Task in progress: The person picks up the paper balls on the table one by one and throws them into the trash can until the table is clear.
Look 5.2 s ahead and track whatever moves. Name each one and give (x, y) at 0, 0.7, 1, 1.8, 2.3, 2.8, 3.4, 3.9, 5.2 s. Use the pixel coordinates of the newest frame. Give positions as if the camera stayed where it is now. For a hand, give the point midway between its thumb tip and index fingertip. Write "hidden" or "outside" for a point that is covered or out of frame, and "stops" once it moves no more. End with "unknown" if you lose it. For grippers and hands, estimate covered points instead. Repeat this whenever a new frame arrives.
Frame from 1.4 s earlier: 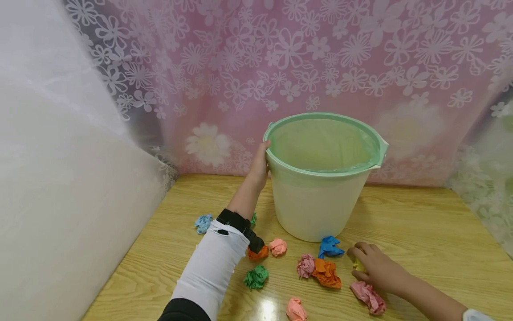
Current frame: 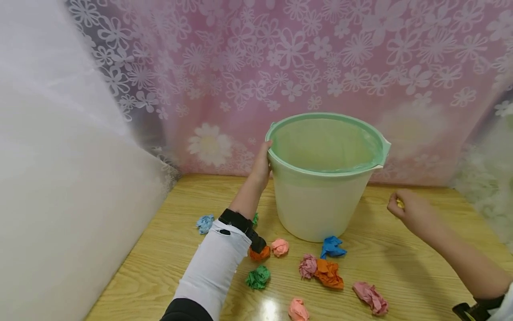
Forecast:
yellow paper ball: (399, 203) (381, 157) (357, 138) hidden hidden hidden hidden hidden hidden
elongated dusty pink paper ball: (371, 298) (371, 298) (371, 298) (371, 298) (371, 298) (371, 298) (368, 280) (366, 267) (384, 158)
right hand: (396, 205) (377, 148) (349, 134) (369, 164) (367, 245) (355, 296) (354, 293) (361, 267) (370, 152)

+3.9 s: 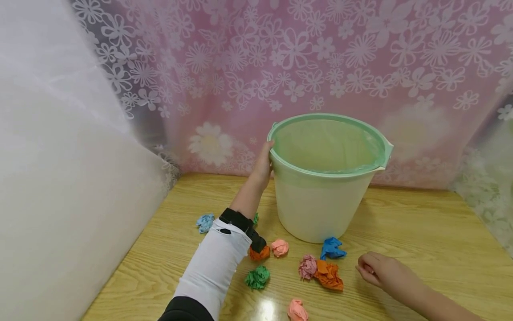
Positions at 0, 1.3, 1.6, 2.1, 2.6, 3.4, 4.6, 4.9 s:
elongated dusty pink paper ball: (367, 268) (389, 159) (371, 135) (354, 132) hidden hidden hidden hidden
dark blue paper ball: (333, 249) (333, 249) (333, 249) (333, 249) (333, 249) (333, 249) (340, 253) (345, 259)
right hand: (362, 269) (372, 153) (360, 134) (341, 135) (351, 135) (343, 233) (336, 257) (341, 261)

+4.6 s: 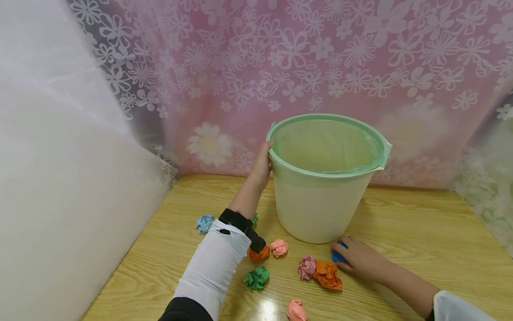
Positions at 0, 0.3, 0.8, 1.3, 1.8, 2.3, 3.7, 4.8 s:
dark blue paper ball: (339, 253) (344, 259) (353, 253) (365, 231) (385, 200) (382, 156) hidden hidden
right hand: (335, 257) (340, 261) (350, 252) (359, 230) (375, 195) (372, 152) (327, 125) (340, 178)

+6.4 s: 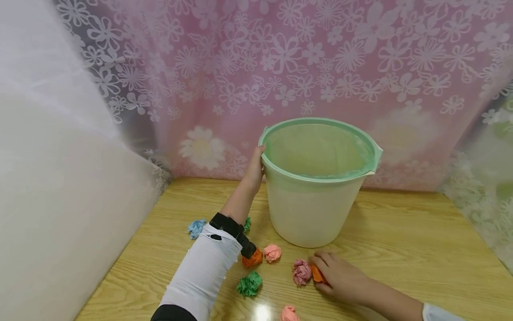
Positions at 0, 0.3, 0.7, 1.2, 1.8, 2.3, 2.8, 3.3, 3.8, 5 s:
large orange paper ball: (318, 275) (319, 280) (325, 282) (335, 269) (347, 219) (367, 148) (346, 119) (330, 131) hidden hidden
right hand: (315, 271) (320, 277) (329, 284) (339, 273) (343, 222) (361, 148) (347, 123) (334, 131) (321, 134) (305, 261)

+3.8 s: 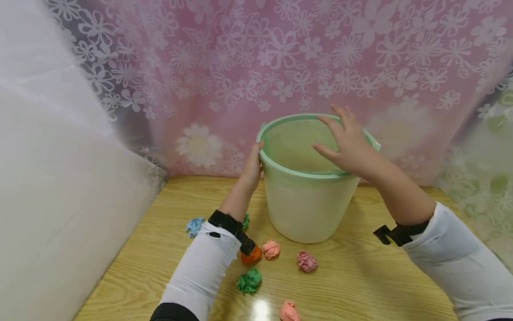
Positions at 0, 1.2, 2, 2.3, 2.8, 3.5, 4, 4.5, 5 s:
salmon pink paper ball: (289, 312) (289, 312) (292, 303) (297, 288) (311, 292) (335, 209) (369, 147) (364, 116) (347, 122)
right hand: (319, 130) (304, 257) (291, 320) (297, 308) (309, 291) (328, 209) (355, 145) (363, 111) (339, 116)

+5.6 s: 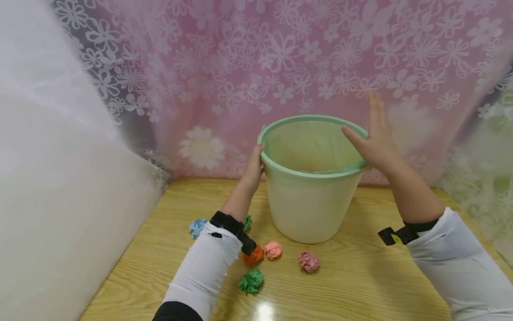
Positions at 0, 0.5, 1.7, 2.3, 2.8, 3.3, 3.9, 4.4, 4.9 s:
round dusty pink paper ball: (309, 262) (309, 262) (309, 262) (313, 266) (315, 268) (313, 239) (325, 155) (316, 165) hidden
right hand: (359, 109) (347, 178) (302, 265) (309, 276) (318, 272) (308, 237) (315, 152) (312, 133) (353, 113)

